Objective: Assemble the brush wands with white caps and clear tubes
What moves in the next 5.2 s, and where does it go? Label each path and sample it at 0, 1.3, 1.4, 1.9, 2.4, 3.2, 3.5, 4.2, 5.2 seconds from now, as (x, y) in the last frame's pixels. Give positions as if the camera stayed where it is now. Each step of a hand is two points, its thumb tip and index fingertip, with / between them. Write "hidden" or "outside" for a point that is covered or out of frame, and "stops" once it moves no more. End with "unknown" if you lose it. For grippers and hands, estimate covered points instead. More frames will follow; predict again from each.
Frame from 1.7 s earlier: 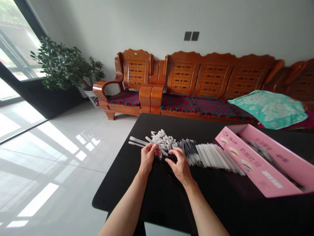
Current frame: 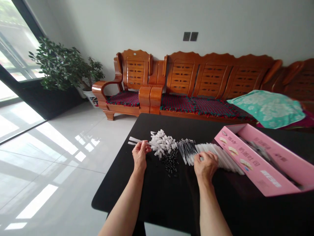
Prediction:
clear plastic tube: (146, 144) (160, 150) (161, 151) (161, 151) (153, 148) (154, 148) (155, 149) hidden hidden
clear plastic tube: (134, 144) (134, 144) (134, 144) (134, 144) (134, 144) (134, 144) (134, 144) (136, 145) (143, 145)
thin black brush wand: hidden hidden hidden hidden hidden hidden hidden (200, 154) (187, 154)
left hand: (145, 141)/(147, 141) (158, 145)/(161, 147) (159, 146)/(162, 147) (158, 146)/(160, 147) (154, 143)/(156, 146) (157, 147)/(154, 147) (159, 148)/(156, 147) (142, 146)/(144, 145) (144, 145)/(144, 141)
right hand: (201, 154)/(198, 156) (167, 156)/(165, 161) (168, 155)/(165, 159) (166, 156)/(163, 160) (166, 157)/(164, 162) (206, 151)/(205, 152) (207, 152)/(206, 151) (198, 151)/(197, 149) (184, 152)/(182, 149)

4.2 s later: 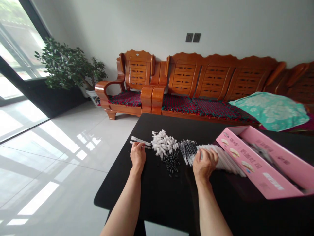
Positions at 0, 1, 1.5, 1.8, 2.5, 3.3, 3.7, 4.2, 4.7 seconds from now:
clear plastic tube: (138, 144) (145, 144) (157, 146) (158, 146) (157, 146) (157, 146) (157, 146) (157, 146) (147, 144)
thin black brush wand: (201, 155) (188, 155) (167, 154) hidden hidden hidden hidden hidden hidden
left hand: (143, 146)/(145, 145) (145, 145)/(146, 140) (157, 145)/(155, 143) (158, 143)/(160, 144) (157, 143)/(159, 146) (158, 143)/(159, 146) (158, 144)/(159, 146) (158, 143)/(159, 146) (149, 141)/(150, 144)
right hand: (199, 151)/(198, 150) (186, 152)/(183, 149) (169, 156)/(165, 157) (170, 155)/(167, 155) (168, 157)/(166, 158) (169, 156)/(166, 157) (167, 156)/(167, 156) (168, 156)/(165, 158) (169, 159)/(169, 160)

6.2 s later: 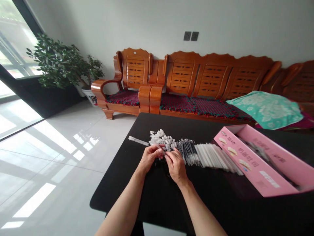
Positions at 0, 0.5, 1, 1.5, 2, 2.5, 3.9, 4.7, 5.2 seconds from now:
clear plastic tube: (160, 149) (161, 151) (160, 151) (160, 150) (161, 151) (160, 151) (165, 152) (164, 153) (210, 149)
left hand: (162, 149)/(164, 145) (158, 145)/(162, 146) (157, 144)/(160, 146) (158, 144)/(160, 146) (159, 145)/(160, 147) (158, 144)/(160, 146) (145, 138)/(146, 140) (150, 142)/(152, 142) (153, 143)/(156, 144)
right hand: (167, 156)/(163, 154) (165, 156)/(162, 161) (165, 156)/(163, 161) (164, 156)/(164, 161) (165, 156)/(164, 162) (165, 156)/(163, 162) (167, 156)/(167, 160) (168, 159)/(169, 159) (209, 151)/(210, 155)

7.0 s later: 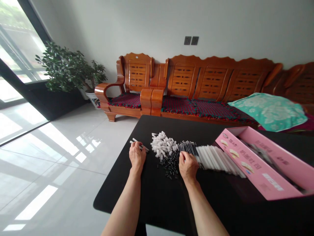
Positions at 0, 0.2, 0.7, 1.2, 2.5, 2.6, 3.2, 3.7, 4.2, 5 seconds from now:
clear plastic tube: (138, 146) (133, 145) (138, 140) (156, 141) (155, 145) stops
left hand: (143, 147)/(143, 145) (139, 150)/(137, 141) (139, 142)/(134, 138) (157, 146)/(155, 137) (157, 146)/(157, 144) stops
right hand: (183, 153)/(180, 154) (182, 153)/(180, 154) (178, 153)/(176, 153) (162, 159)/(162, 162) (165, 157)/(164, 158) (166, 157)/(164, 159) (165, 157)/(164, 160) (165, 156)/(165, 161) (164, 156)/(165, 158) (165, 156)/(163, 159)

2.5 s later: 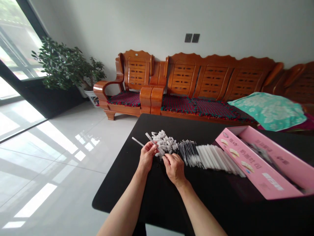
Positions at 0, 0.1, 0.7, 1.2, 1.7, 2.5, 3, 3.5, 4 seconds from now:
clear plastic tube: (155, 144) (155, 144) (155, 144) (155, 144) (155, 144) (155, 144) (147, 142) (155, 144) (147, 141)
left hand: (157, 145)/(157, 143) (157, 145)/(157, 143) (157, 145)/(157, 143) (157, 145)/(157, 143) (157, 145)/(157, 143) (157, 145)/(157, 143) (151, 143)/(150, 141) (156, 144)/(155, 142) (150, 143)/(148, 139)
right hand: (165, 157)/(163, 157) (166, 156)/(163, 159) (165, 156)/(164, 160) (165, 156)/(164, 160) (164, 156)/(165, 157) (165, 156)/(163, 158) (172, 154)/(171, 157) (165, 156)/(165, 159) (194, 156)/(194, 160)

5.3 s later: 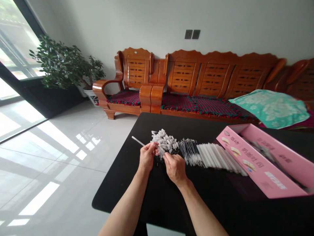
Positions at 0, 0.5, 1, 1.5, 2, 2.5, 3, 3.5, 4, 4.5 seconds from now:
clear plastic tube: (161, 151) (198, 146) (217, 152) hidden hidden hidden hidden hidden hidden hidden
clear plastic tube: (139, 142) (139, 142) (139, 142) (140, 143) (138, 144) (151, 141) (152, 145) stops
left hand: (152, 141)/(155, 143) (157, 145)/(156, 143) (158, 147)/(155, 146) (139, 143)/(141, 139) (140, 147)/(137, 141) (154, 144)/(152, 137) (155, 143)/(156, 143) (155, 143)/(156, 145) stops
right hand: (165, 156)/(164, 159) (198, 148)/(198, 146) (215, 151)/(215, 149) (197, 150)/(195, 148) (196, 150)/(194, 148) (164, 156)/(161, 158) stops

